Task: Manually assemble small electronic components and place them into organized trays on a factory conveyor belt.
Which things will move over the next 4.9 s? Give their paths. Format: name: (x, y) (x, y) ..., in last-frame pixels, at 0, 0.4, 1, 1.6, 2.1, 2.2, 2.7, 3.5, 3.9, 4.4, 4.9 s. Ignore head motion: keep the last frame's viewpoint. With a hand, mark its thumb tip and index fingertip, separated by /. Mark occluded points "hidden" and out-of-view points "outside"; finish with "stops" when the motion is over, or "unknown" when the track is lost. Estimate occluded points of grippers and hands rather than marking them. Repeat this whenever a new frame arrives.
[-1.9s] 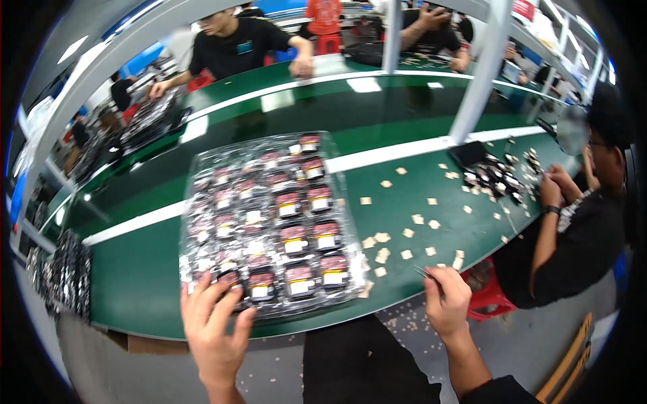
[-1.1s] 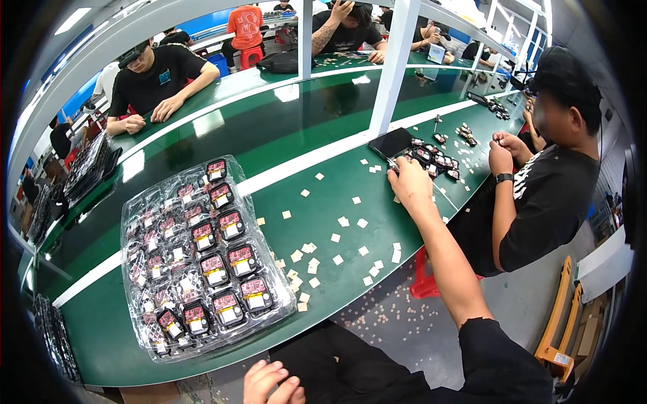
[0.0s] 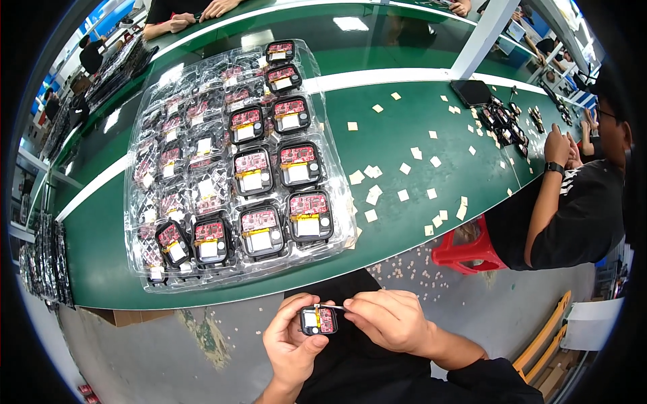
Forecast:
metal tweezers: (335, 307) (331, 309) (331, 310) (327, 310) (352, 294) (349, 297) (357, 291) (356, 289) (370, 279) (391, 262) (384, 236)
black module with red circuit board: (173, 243) (173, 243) (173, 243) (173, 243) (173, 243) (173, 243) (173, 243) (173, 243) (173, 243) (173, 243) (192, 256)
black module with red circuit board: (318, 320) (319, 321) (316, 321) (316, 321) (203, 341) (162, 305) (150, 242) (156, 258) (160, 261) (152, 264) (161, 262)
left hand: (325, 341)/(308, 297) (328, 339)/(309, 297) (328, 340)/(308, 297) (333, 335)/(308, 297) (238, 372)/(171, 337) (195, 321)/(143, 311) (174, 265)/(147, 246) (187, 290)/(162, 263) (185, 291)/(163, 265) (104, 254)/(100, 227) (135, 198)/(135, 180)
right hand: (351, 314)/(346, 300) (348, 316)/(348, 306) (347, 316)/(346, 306) (346, 316)/(342, 306) (360, 299)/(362, 291) (358, 301)/(360, 294) (365, 297)/(367, 288) (365, 294)/(367, 287) unknown

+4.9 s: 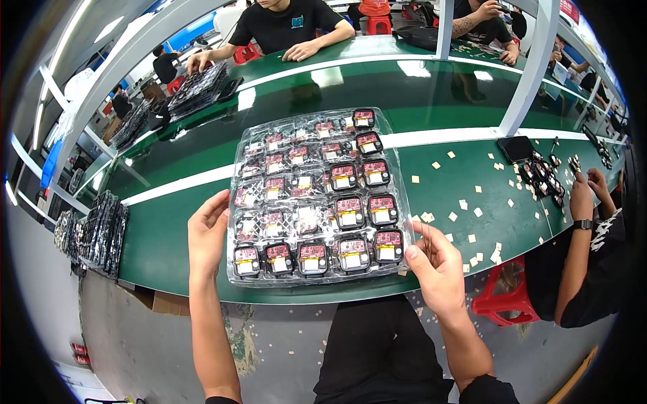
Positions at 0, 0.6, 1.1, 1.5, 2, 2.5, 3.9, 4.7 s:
metal tweezers: (429, 267) (424, 239) (426, 237) (426, 237) (430, 236) (430, 236) hidden (390, 339)
black module with red circuit board: (279, 260) (285, 259) (289, 261) (289, 261) (293, 262) (292, 261) (276, 258) (276, 258)
black module with red circuit board: hidden hidden hidden hidden hidden hidden (531, 195) (358, 333)
left hand: (227, 208)/(227, 193) (230, 210)/(231, 194) (232, 197)/(238, 190) (226, 197)/(233, 187) (241, 198)/(240, 183) (235, 196)/(236, 182) (265, 375)/(246, 348) (353, 351)/(354, 313)
right hand: (405, 248)/(407, 224) (413, 247)/(414, 218) (415, 245)/(414, 216) (414, 242)/(415, 213) (419, 242)/(418, 214) (419, 243)/(418, 214) (527, 198)/(536, 197) (367, 356)/(377, 318)

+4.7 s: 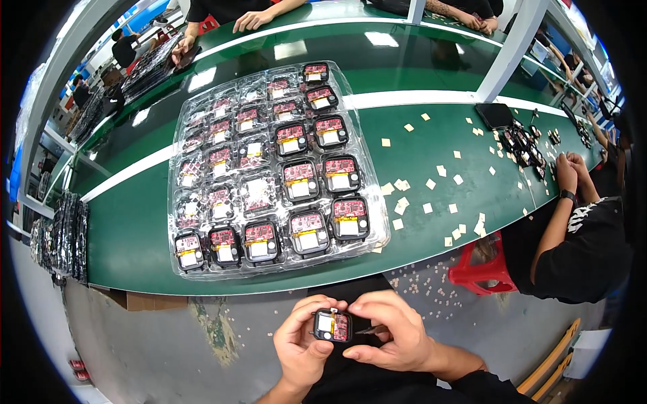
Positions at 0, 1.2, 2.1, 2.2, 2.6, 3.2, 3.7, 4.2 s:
metal tweezers: (370, 330) (339, 307) (342, 318) (363, 313) (368, 309) (377, 300) (453, 212) hidden
black module with red circuit board: (332, 325) (327, 321) (325, 331) (318, 351) (233, 203) (254, 187) (235, 197) (248, 194)
left hand: (328, 349)/(325, 301) (324, 339)/(315, 293) (331, 350)/(315, 307) (331, 375)/(302, 324) (245, 217)/(218, 210) (255, 208)/(255, 183) (227, 219)/(245, 191) (306, 313)/(327, 302)
right hand: (345, 350)/(352, 308) (361, 316)/(355, 302) (364, 317)/(357, 308) (376, 313)/(373, 305) (379, 310)/(377, 303) (385, 302)/(385, 294) (455, 221)/(459, 209) (502, 152)/(512, 146)

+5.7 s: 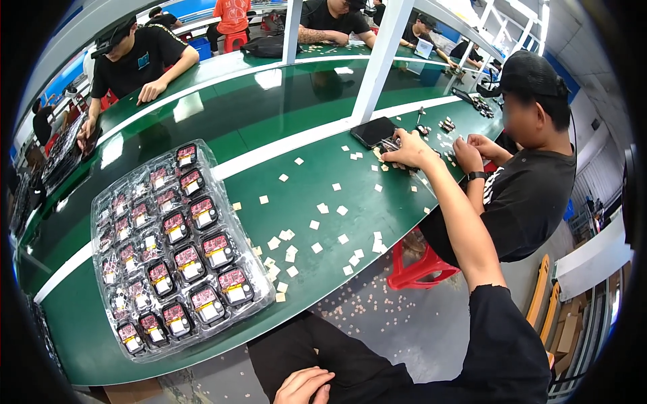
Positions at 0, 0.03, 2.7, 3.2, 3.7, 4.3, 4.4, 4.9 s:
bunch of black and red modules: (392, 148) (392, 148) (383, 145) (365, 155) (330, 183) (307, 190) stops
left hand: (327, 386)/(331, 375) (327, 386)/(330, 375) (325, 386)/(326, 374) (323, 384)/(324, 373) (335, 380)/(334, 367) (327, 376)/(327, 364) (329, 373)/(329, 359) (333, 352)/(337, 354)
right hand: (384, 160)/(397, 138) (384, 159)/(397, 138) (377, 159)/(394, 145) (362, 169)/(375, 148) (338, 196)/(338, 169) (317, 201)/(326, 172) (341, 212)/(345, 207) (348, 288)/(344, 251)

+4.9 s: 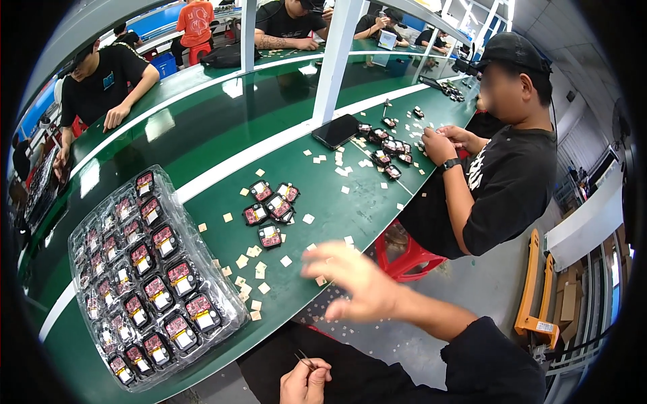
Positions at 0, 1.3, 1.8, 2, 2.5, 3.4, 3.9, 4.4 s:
metal tweezers: (304, 361) hidden hidden (272, 365) (272, 363) (279, 371) hidden hidden
bunch of black and red modules: (388, 151) (326, 179) (321, 185) stops
black module with red circuit board: (270, 236) (270, 236) (270, 236) (270, 236) (270, 236) (270, 236) (270, 236) (276, 256)
black module with red circuit board: hidden (372, 139) (370, 139) (370, 139) (335, 214) stops
black module with red circuit board: (389, 122) (389, 122) (389, 122) (389, 122) (380, 133) (357, 176) stops
right hand: (323, 301)/(316, 263) (318, 200)/(320, 169) (362, 133)/(371, 122) (367, 142)/(381, 128) (374, 133)/(385, 122) (349, 223)/(351, 199) (286, 292)/(286, 282) (280, 276)/(280, 257)

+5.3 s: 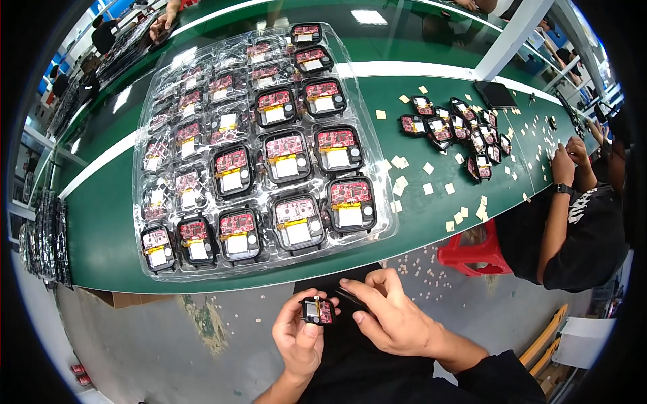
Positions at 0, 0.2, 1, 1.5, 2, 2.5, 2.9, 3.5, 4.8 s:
metal tweezers: (350, 297) (348, 299) (342, 296) (341, 299) (403, 277) (398, 285) (439, 252) (487, 178) (355, 300)
black module with red circuit board: (317, 311) (320, 309) (327, 307) (330, 310) (213, 343) (192, 188) (189, 188) (184, 185) (184, 185)
black module with red circuit board: (483, 167) (483, 167) (483, 167) (483, 167) (483, 167) (483, 167) (483, 167) (483, 168) (341, 311)
left hand: (312, 324)/(309, 289) (311, 322)/(304, 286) (321, 319)/(308, 285) (327, 321)/(315, 289) (225, 388)/(165, 329) (199, 206)/(186, 187) (197, 207)/(181, 182) (212, 222)/(161, 171) (338, 331)/(325, 288)
right hand: (354, 316)/(349, 286) (359, 311)/(349, 286) (361, 303)/(354, 288) (362, 304)/(354, 292) (404, 280)/(407, 272) (403, 287)/(406, 280) (440, 257)/(443, 247) (477, 177)/(489, 168) (369, 307)/(366, 285)

